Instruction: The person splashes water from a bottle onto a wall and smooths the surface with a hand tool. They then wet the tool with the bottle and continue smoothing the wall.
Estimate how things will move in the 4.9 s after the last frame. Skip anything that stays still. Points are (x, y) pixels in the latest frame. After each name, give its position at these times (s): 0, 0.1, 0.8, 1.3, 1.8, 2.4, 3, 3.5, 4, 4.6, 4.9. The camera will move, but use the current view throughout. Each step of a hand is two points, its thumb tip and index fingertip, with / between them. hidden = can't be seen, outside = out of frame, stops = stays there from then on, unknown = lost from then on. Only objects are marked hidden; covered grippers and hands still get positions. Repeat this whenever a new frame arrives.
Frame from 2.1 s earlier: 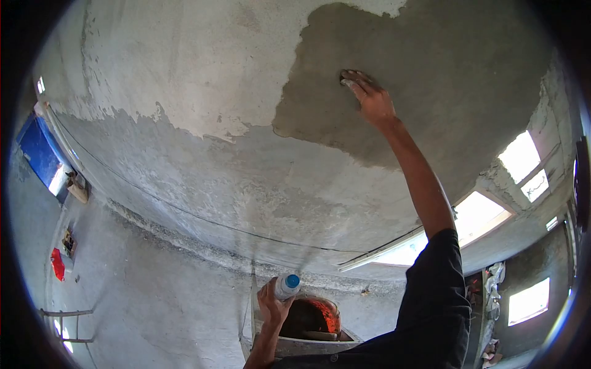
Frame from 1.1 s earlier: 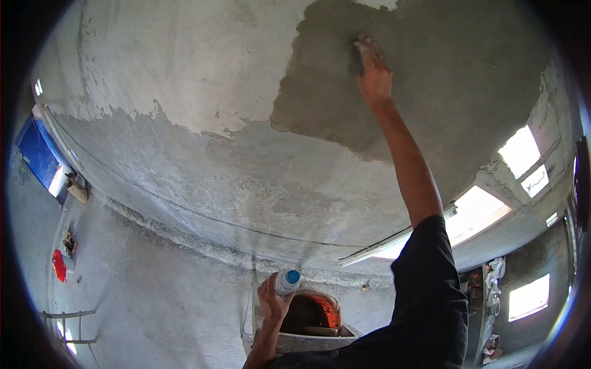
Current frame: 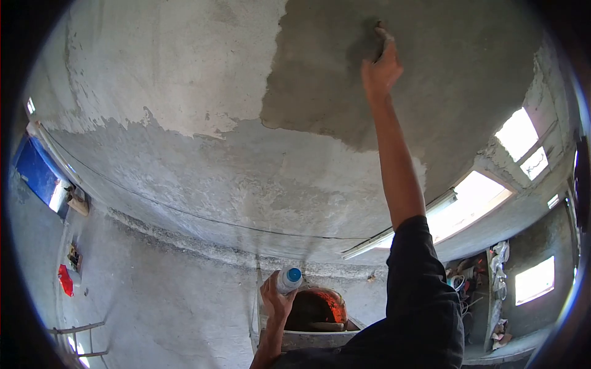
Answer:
small cement-covered smoothing pad: (378, 42) (371, 42) (303, 89) (316, 61) (303, 44) (297, 65) (321, 104) (320, 97) (332, 87) (369, 61) (356, 74)
right hand: (361, 53)/(373, 31) (357, 56)/(367, 36) (316, 101)/(294, 87) (326, 74)/(306, 58) (312, 57)/(297, 35) (316, 75)/(299, 53) (334, 113)/(313, 99) (331, 108)/(315, 92) (337, 107)/(323, 84) (374, 81)/(365, 62) (361, 92)/(347, 75)

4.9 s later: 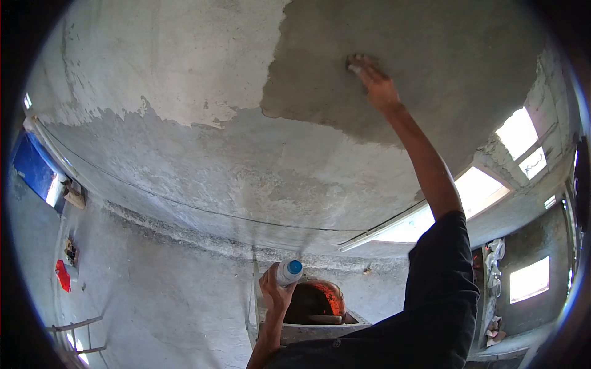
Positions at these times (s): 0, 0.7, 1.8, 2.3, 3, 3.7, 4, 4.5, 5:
small cement-covered smoothing pad: (359, 65) (366, 51) (369, 41) (367, 41) (380, 44) (332, 108) (386, 46) (399, 42) (368, 49)
right hand: (363, 83)/(350, 66) (366, 67)/(363, 39) (371, 58)/(368, 31) (365, 58)/(363, 28) (380, 57)/(378, 33) (340, 119)/(326, 101) (384, 58)/(390, 33) (393, 51)/(404, 29) (370, 62)/(372, 34)

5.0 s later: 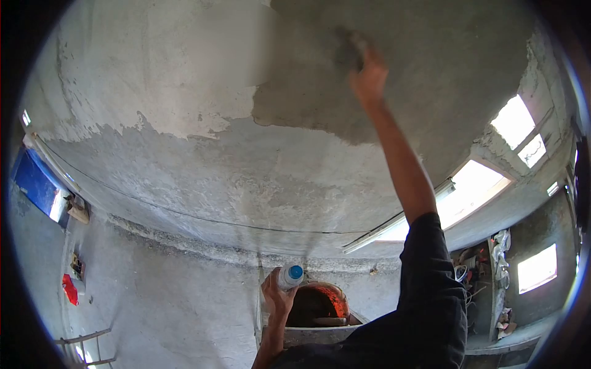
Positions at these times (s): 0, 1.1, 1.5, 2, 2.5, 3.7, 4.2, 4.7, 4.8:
clear plastic bottle with blue cap: (289, 278) (293, 296) (289, 315) stops
small cement-covered smoothing pad: (351, 51) (361, 273) (343, 254) (370, 38) (386, 50) (340, 51) (371, 75) (360, 87) (354, 107)
left hand: (296, 283)/(282, 270) (311, 297)/(295, 285) (299, 311)/(287, 302) (295, 319)/(284, 305) stops
right hand: (355, 64)/(353, 35) (366, 273)/(355, 265) (340, 253)/(341, 248) (366, 51)/(361, 27) (381, 63)/(383, 39) (344, 65)/(335, 47) (374, 87)/(361, 73) (363, 98)/(348, 87) (362, 111)/(345, 101)

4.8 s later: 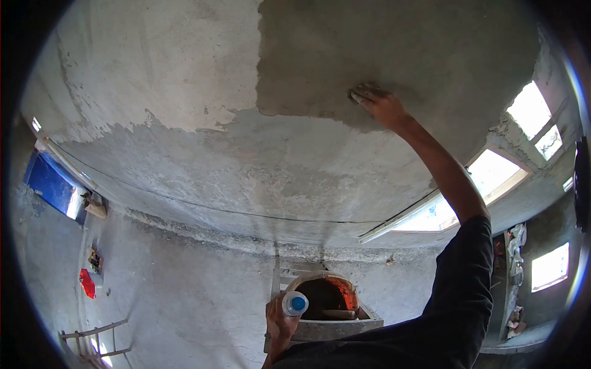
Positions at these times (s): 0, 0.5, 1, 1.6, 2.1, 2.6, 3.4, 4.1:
clear plastic bottle with blue cap: (294, 304) (292, 304) (290, 301) (320, 296) (363, 303) (383, 292) (335, 252) (278, 298)
small cement-covered smoothing pad: (361, 94) (343, 100) (335, 118) (373, 290) (396, 297) (400, 306) (431, 316) (314, 38)
left hand: (302, 307)/(288, 294) (301, 307)/(287, 295) (304, 305)/(286, 294) (329, 305)/(319, 282) (353, 317)/(378, 291) (383, 290)/(403, 286) (346, 268)/(339, 249) (284, 297)/(268, 288)
right hand: (370, 98)/(352, 88) (346, 109)/(331, 98) (337, 123)/(327, 110) (380, 288)/(373, 280) (399, 295)/(394, 286) (409, 305)/(402, 299) (427, 313)/(431, 310) (321, 53)/(312, 29)

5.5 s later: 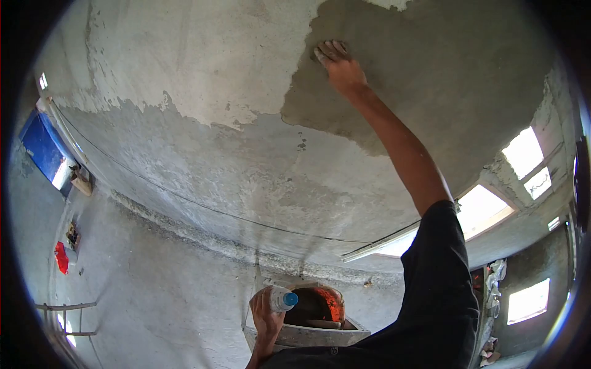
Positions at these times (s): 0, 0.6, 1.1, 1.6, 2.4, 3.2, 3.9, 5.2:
clear plastic bottle with blue cap: (279, 299) (278, 299) (279, 299) (277, 297) (274, 296) (348, 275) (413, 286) (281, 251)
small cement-covered smoothing pad: (328, 52) (341, 47) (358, 47) (362, 56) (353, 238) (378, 288) (409, 318) (370, 212)
left hand: (284, 303)/(272, 289) (283, 305)/(271, 289) (284, 304)/(272, 289) (285, 304)/(271, 288) (284, 300)/(270, 286) (349, 276)/(368, 266) (413, 290)/(425, 292) (290, 258)/(273, 244)
right hand: (333, 58)/(320, 39) (340, 62)/(331, 39) (351, 62)/(346, 43) (358, 70)/(353, 46) (363, 239)/(354, 229) (383, 286)/(379, 280) (413, 316)/(410, 311) (372, 209)/(370, 205)

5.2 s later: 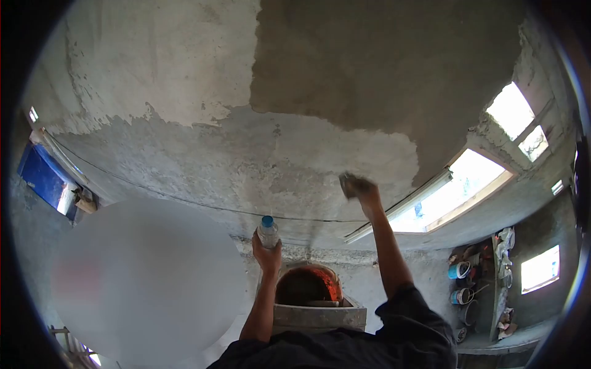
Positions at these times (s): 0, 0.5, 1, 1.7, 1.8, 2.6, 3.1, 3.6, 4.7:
clear plastic bottle with blue cap: (268, 233) (278, 216) (286, 215) (289, 215) (291, 215) (295, 215) stops
small cement-covered smoothing pad: (349, 185) (328, 27) (325, 11) (293, 64) (313, 38) (311, 43) (306, 47) (317, 34) (307, 53)
left hand: (277, 240)/(259, 228) (286, 223)/(268, 211) (293, 223)/(276, 208) (296, 224)/(280, 209) (298, 224)/(282, 208) (301, 225)/(288, 210) (303, 226)/(290, 211) stops
right hand: (350, 183)/(349, 179) (330, 43)/(313, 26) (328, 22)/(315, 3) (312, 62)/(283, 57) (327, 49)/(302, 37) (321, 52)/(303, 37) (316, 53)/(301, 39) (318, 46)/(305, 27) (319, 63)/(299, 45)

